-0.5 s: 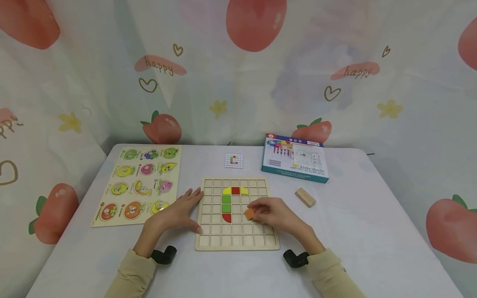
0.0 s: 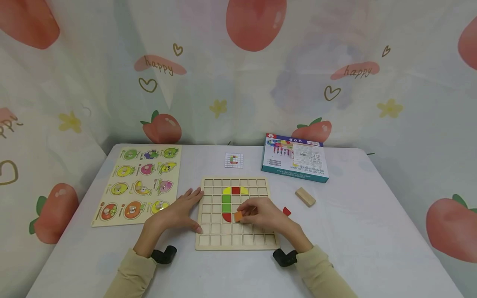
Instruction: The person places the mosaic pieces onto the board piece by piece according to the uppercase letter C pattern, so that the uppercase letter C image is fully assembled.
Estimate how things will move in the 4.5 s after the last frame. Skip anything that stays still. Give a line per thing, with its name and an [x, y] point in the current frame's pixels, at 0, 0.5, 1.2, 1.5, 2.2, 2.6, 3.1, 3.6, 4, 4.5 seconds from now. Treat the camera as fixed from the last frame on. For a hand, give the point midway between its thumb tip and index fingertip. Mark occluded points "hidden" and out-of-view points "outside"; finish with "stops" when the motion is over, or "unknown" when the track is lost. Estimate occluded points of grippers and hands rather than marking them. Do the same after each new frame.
red quarter-circle mosaic piece: [286, 212] [286, 212] hidden hidden [286, 211] [286, 211] [280, 210] [270, 210] [260, 211] [249, 217]
right hand: [247, 216] [245, 217] [266, 214] [281, 211] [293, 210] [292, 211] [287, 210] [279, 209] [268, 209] [257, 214]

